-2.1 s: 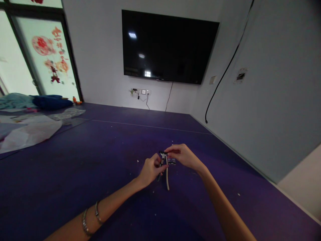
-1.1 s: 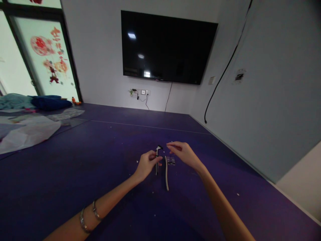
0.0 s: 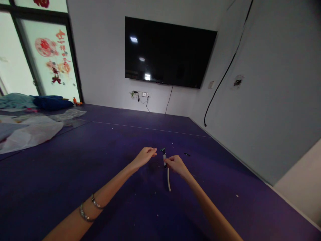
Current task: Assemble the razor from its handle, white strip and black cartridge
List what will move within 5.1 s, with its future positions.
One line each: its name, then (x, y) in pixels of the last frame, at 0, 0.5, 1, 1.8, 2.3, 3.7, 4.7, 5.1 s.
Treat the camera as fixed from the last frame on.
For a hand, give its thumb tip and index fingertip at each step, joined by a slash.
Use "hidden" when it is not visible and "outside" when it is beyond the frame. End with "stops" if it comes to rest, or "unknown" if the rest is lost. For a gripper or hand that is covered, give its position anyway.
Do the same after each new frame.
razor with grey and black handle: (165, 158) (163, 166) (162, 169) stops
small black razor cartridge: (187, 155) (187, 155) (187, 155) (187, 155) (187, 154) (176, 159) stops
left hand: (157, 148)/(159, 154) (156, 148)/(159, 152) (157, 150)/(160, 153) (154, 153)/(156, 155) (154, 155)/(157, 157) (170, 164)/(171, 160) (172, 165)/(172, 163) (171, 165)/(172, 164)
right hand: (165, 160)/(167, 167) (163, 167)/(164, 170) (162, 171)/(164, 171) (191, 157)/(189, 155) (190, 156)/(189, 156) (175, 161)/(174, 160) (176, 162)/(173, 163) (176, 162)/(172, 162)

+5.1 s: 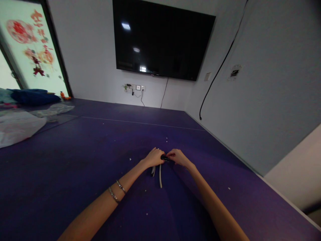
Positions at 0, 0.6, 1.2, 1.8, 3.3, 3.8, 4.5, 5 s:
razor with grey and black handle: (153, 169) (153, 169) (154, 165) (155, 160) hidden (202, 167) stops
long white strip: (160, 173) (160, 173) (160, 173) (160, 173) (161, 170) (160, 170) (180, 165) (213, 163)
left hand: (164, 161)/(165, 159) (166, 151)/(167, 147) (156, 168)/(152, 166) (156, 165)/(154, 166) (164, 172)/(159, 172) (161, 170)/(158, 171) (180, 167)/(176, 166) (168, 158)/(166, 160)
right hand: (169, 157)/(165, 157) (172, 152)/(169, 152) (170, 150)/(167, 150) (167, 154)/(166, 152) unknown

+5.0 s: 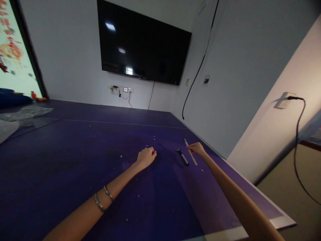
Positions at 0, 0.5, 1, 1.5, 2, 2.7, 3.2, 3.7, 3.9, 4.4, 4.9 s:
long white strip: (191, 153) (190, 158) (189, 159) (186, 159) stops
black cartridge pack: (153, 153) (153, 153) (153, 153) (153, 152) (160, 155) (184, 149) (194, 156) stops
left hand: (155, 152)/(153, 155) (148, 151)/(147, 153) (148, 152)/(147, 154) (152, 156)/(152, 149) (160, 159)/(160, 149) (149, 153)/(149, 147) (139, 154)/(139, 152) (139, 154)/(139, 152) (139, 154)/(139, 152) (129, 151)/(129, 149) (122, 153)/(122, 149)
right hand: (187, 147)/(187, 150) (186, 154)/(187, 155) (185, 153)/(187, 155) (189, 150)/(189, 152) (171, 163)/(167, 150) (185, 154)/(181, 147) (198, 159)/(192, 154) (197, 160)/(192, 153) (196, 159)/(191, 152) (172, 152)/(170, 148) (161, 158)/(160, 154)

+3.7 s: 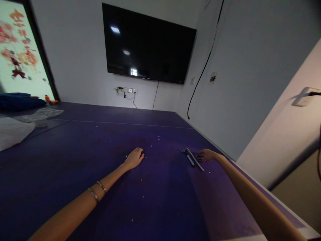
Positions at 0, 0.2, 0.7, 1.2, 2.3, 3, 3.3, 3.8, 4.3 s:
razor with grey and black handle: (190, 159) (190, 159) (190, 159) (190, 159) (190, 159) (190, 159) (189, 158) (189, 157) (179, 151)
left hand: (144, 154)/(144, 152) (143, 154)/(144, 152) (134, 151)/(134, 149) (127, 153)/(127, 149) (127, 156)/(128, 152) (126, 156)/(128, 152) (126, 156)/(127, 152) (126, 156)/(127, 152) (141, 150)/(143, 149)
right hand: (204, 161)/(198, 154) (203, 160)/(197, 153) (178, 153)/(175, 149) (166, 159)/(165, 154) (167, 159)/(165, 155) (191, 154)/(189, 153) (192, 160)/(192, 161) (193, 162)/(192, 162) (182, 155)/(180, 156)

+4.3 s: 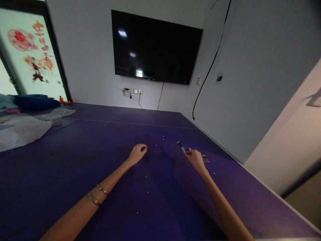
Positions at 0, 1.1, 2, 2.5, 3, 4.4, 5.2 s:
razor with grey and black handle: (184, 150) (146, 150) (144, 151) (145, 150) (145, 150) (146, 148) (146, 151)
long white strip: (194, 158) (194, 158) (194, 155) (194, 155) (178, 152) (154, 153) (154, 153)
left hand: (146, 148)/(148, 148) (148, 149)/(145, 153) (148, 151)/(143, 154) (146, 153)/(144, 154) (147, 152)/(145, 155) (149, 150)/(145, 154) (144, 148)/(142, 152)
right hand: (187, 155)/(185, 156) (177, 154)/(177, 159) (199, 160)/(197, 159) (198, 159)/(197, 160) (180, 153)/(178, 152) (154, 152)/(154, 152) (203, 158)/(195, 150)

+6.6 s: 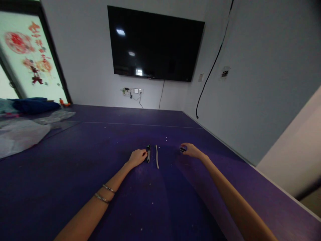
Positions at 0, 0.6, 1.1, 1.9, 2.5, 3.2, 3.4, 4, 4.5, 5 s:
razor with grey and black handle: (148, 154) (148, 154) (148, 154) (148, 154) (148, 154) (148, 154) (148, 154) (149, 154) (148, 156) (145, 147)
black cartridge pack: (183, 149) (165, 152) stops
left hand: (147, 153)/(146, 156) (147, 153)/(146, 156) (147, 153)/(146, 156) (144, 150)/(143, 153) (138, 150)/(136, 146) (138, 151)/(137, 147) (138, 151)/(137, 148) (147, 150)/(145, 151) (151, 152)/(149, 151) (147, 144)/(147, 147)
right hand: (184, 153)/(180, 147) (166, 156)/(161, 153) (165, 156)/(160, 151) (172, 151)/(171, 146) (179, 154)/(178, 151) stops

